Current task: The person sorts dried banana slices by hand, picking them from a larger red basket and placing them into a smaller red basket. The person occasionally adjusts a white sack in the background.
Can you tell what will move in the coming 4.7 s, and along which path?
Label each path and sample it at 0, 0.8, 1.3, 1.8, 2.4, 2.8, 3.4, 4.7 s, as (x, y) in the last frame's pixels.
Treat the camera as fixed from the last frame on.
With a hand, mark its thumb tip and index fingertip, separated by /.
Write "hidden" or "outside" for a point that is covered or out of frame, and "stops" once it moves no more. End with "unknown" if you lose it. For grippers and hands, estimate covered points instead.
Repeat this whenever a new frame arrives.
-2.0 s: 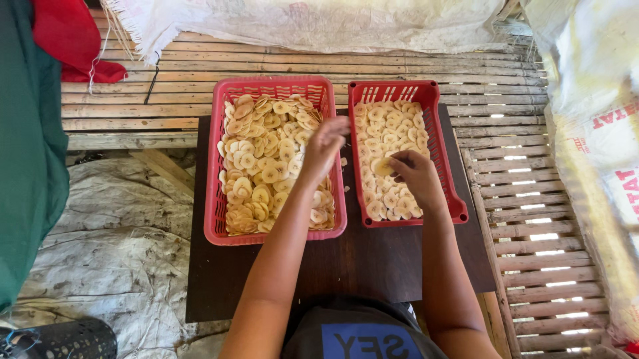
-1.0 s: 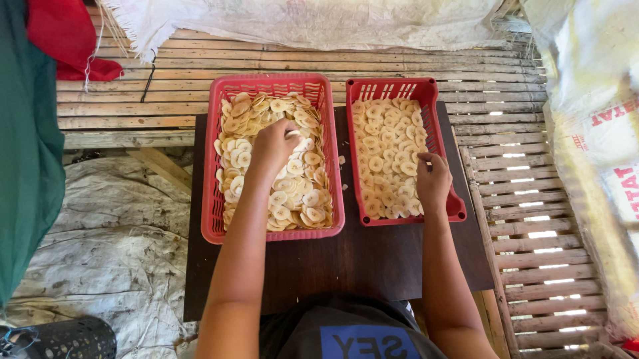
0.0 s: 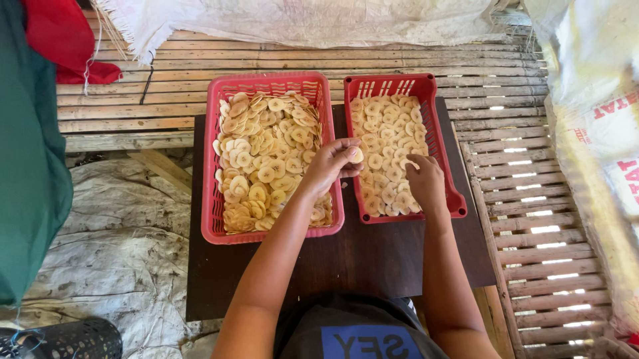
small stack of banana slices: (355, 156) (359, 158) (368, 160) hidden hidden hidden hidden hidden
small stack of banana slices: hidden hidden hidden hidden hidden hidden (348, 132) (359, 147)
left hand: (354, 149)/(359, 144) (355, 151)/(359, 148) (362, 155)/(364, 151) (309, 128)/(312, 124) (307, 135)/(307, 114) (309, 119)/(309, 116) (349, 144)/(350, 146) (356, 141)/(358, 135)
right hand: (408, 162)/(408, 155) (404, 158)/(403, 151) (393, 163)/(392, 153) (405, 172)/(409, 165) (398, 168)/(399, 161) (397, 168)/(397, 161) (379, 155)/(375, 150) (386, 142)/(387, 141)

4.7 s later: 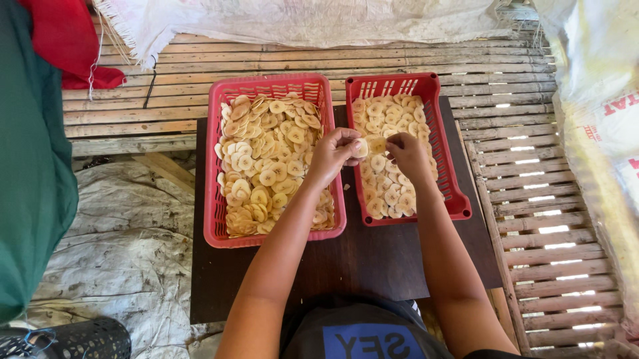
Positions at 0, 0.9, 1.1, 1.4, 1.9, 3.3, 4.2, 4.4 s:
small stack of banana slices: (359, 149) (343, 151) (343, 149) (351, 157) hidden hidden hidden hidden
dried banana slice: (376, 145) (409, 144) hidden hidden hidden hidden hidden hidden
left hand: (356, 143)/(358, 136) (348, 145)/(356, 125) (347, 136)/(354, 121) (343, 126)/(360, 120) (304, 138)/(299, 119) (354, 130)/(366, 129) (363, 145)/(368, 140) (361, 143)/(367, 140)
right hand: (387, 143)/(388, 141) (416, 142)/(415, 140) (422, 144)/(433, 131) (351, 156)/(355, 145) (399, 153)/(405, 143) (369, 151)/(376, 136) (371, 155)/(375, 144) (367, 156)/(371, 143)

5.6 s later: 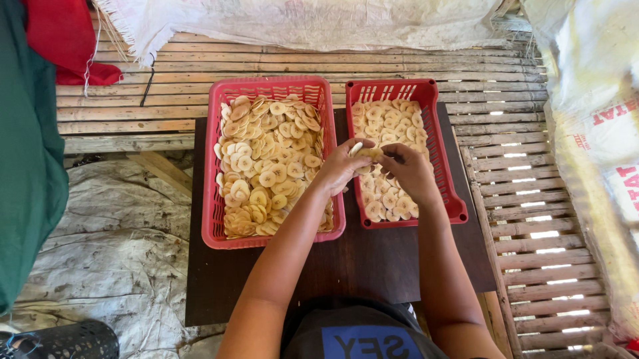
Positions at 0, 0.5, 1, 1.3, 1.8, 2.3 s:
left hand: (371, 158)/(373, 144) (355, 150)/(364, 137) (358, 153)/(365, 139) (363, 154)/(365, 138) (353, 147)/(362, 136) (365, 156)/(372, 143)
right hand: (382, 156)/(382, 151) (407, 156)/(414, 142) (359, 167)/(369, 162) (364, 167)/(372, 162) (423, 162)/(428, 155) (376, 160)/(380, 148)

